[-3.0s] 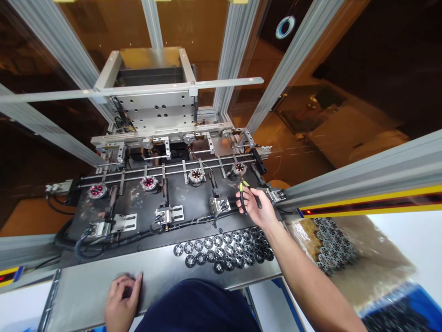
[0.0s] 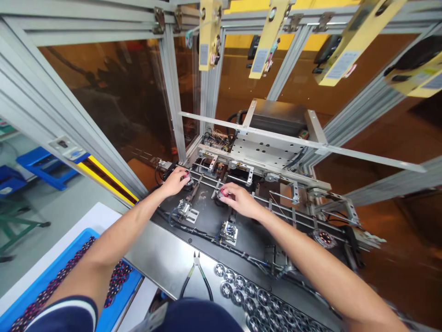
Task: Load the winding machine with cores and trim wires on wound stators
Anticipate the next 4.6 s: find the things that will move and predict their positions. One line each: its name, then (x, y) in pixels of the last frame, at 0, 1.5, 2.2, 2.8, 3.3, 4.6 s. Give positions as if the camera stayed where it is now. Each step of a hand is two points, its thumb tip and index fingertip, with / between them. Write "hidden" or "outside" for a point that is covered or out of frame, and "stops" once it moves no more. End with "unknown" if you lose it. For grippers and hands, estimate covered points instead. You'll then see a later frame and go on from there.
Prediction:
red wound stator: (185, 175) (154, 261) hidden hidden hidden (160, 247)
red wound stator: (225, 192) (184, 277) (171, 252) stops
copper wound stator: (265, 213) (265, 213) (265, 213) (267, 213) (288, 225) (211, 255)
left hand: (190, 178)/(190, 177) (162, 259)/(154, 247) (225, 221)/(228, 207) (263, 219)/(268, 213) (291, 231)/(292, 230) (214, 269)/(202, 245)
right hand: (220, 197)/(222, 199) (177, 282)/(177, 274) (310, 248)/(300, 239) (319, 237)/(317, 231) (316, 235)/(314, 229) (328, 233)/(333, 243)

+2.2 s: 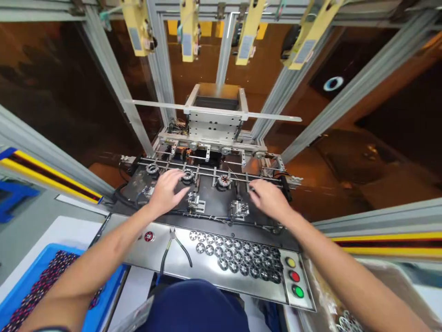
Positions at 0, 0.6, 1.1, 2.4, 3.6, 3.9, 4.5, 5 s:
copper wound stator: (224, 181) (225, 180) (233, 180) (170, 214) (134, 244) stops
copper wound stator: (264, 187) (265, 187) (265, 187) (265, 183) (145, 246) stops
bare stator core: (200, 248) (200, 248) (200, 248) (200, 248) (194, 257) (167, 264) (148, 256) (145, 254)
left hand: (185, 190)/(186, 178) (222, 185)/(226, 180) (234, 183)/(235, 182) (174, 223)/(159, 207) (149, 261)/(147, 249) (156, 262)/(174, 245) (139, 262)/(148, 248) (142, 264)/(150, 243)
right hand: (250, 193)/(244, 189) (262, 188)/(261, 184) (260, 187)/(260, 183) (262, 180)/(267, 187) (194, 258)/(192, 262) (166, 267)/(158, 261) (149, 265)/(140, 257) (138, 253)/(149, 265)

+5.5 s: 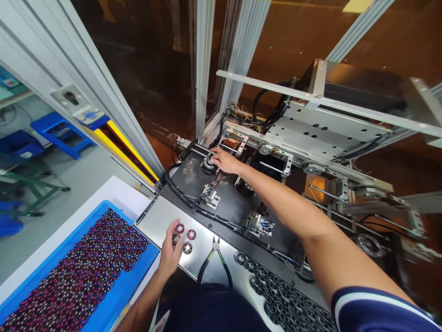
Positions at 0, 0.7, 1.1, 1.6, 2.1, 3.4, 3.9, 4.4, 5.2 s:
bare stator core: (240, 258) (240, 258) (240, 258) (240, 258) (238, 272) (250, 285) (250, 182) stops
bare stator core: (256, 282) (256, 282) (256, 282) (256, 282) (256, 282) (256, 282) (256, 282) (256, 282) (246, 288)
left hand: (180, 234)/(176, 219) (183, 237)/(179, 220) (183, 236)/(178, 220) (185, 263)/(172, 238) (224, 306)/(217, 271) (235, 306)/(233, 262) (210, 259)/(207, 246) (213, 256)/(211, 245) (247, 307)/(263, 297)
right hand: (206, 160)/(207, 160) (205, 163)/(207, 159) (217, 167)/(209, 164) (253, 277)/(243, 265) (236, 275)/(235, 274) (262, 288)/(254, 300) (253, 183)/(251, 188) (243, 183)/(243, 178) (267, 194)/(251, 182)

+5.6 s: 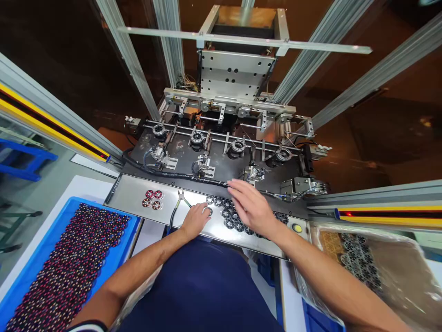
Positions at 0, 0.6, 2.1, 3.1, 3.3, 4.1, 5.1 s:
bare stator core: (208, 212) (210, 228) (234, 161) (237, 145) stops
bare stator core: (229, 223) (229, 223) (229, 223) (221, 227) (220, 224) (192, 219) (218, 215)
left hand: (210, 216)/(211, 214) (209, 231)/(205, 218) (211, 226)/(216, 215) (224, 231)/(222, 229) (221, 228)/(221, 225) (194, 228)/(184, 212) (193, 226)/(198, 205)
right hand: (234, 200)/(223, 189) (211, 227)/(208, 220) (236, 164)/(230, 171) (238, 146)/(237, 150) (239, 146)/(236, 149) (212, 209)/(196, 181) (226, 216)/(223, 220)

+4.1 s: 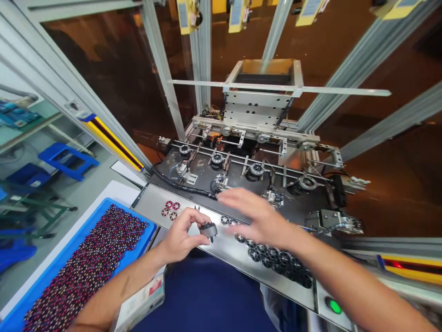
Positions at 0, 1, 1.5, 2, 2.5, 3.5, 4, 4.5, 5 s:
bare stator core: (208, 230) (234, 231) (311, 180) (307, 181) (308, 180) hidden hidden hidden (304, 181)
left hand: (209, 238)/(201, 223) (207, 239)/(214, 219) (191, 213)/(190, 199) (193, 216)/(193, 204) (188, 215)/(188, 206) (177, 217)/(177, 208) (176, 212)/(177, 204) (172, 212)/(174, 206) (163, 209)/(156, 201)
right hand: (227, 224)/(215, 195) (240, 233)/(237, 236) (309, 179)/(308, 177) (303, 177)/(302, 174) (307, 182)/(306, 174) (280, 177)/(256, 167) (246, 164)/(231, 156) (226, 156)/(217, 152) (297, 269)/(299, 248)

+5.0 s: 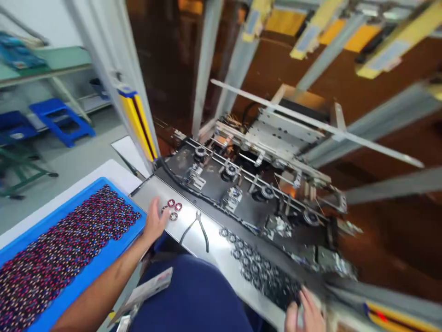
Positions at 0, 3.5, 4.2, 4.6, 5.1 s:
left hand: (167, 206)/(160, 196) (175, 203)/(175, 200) stops

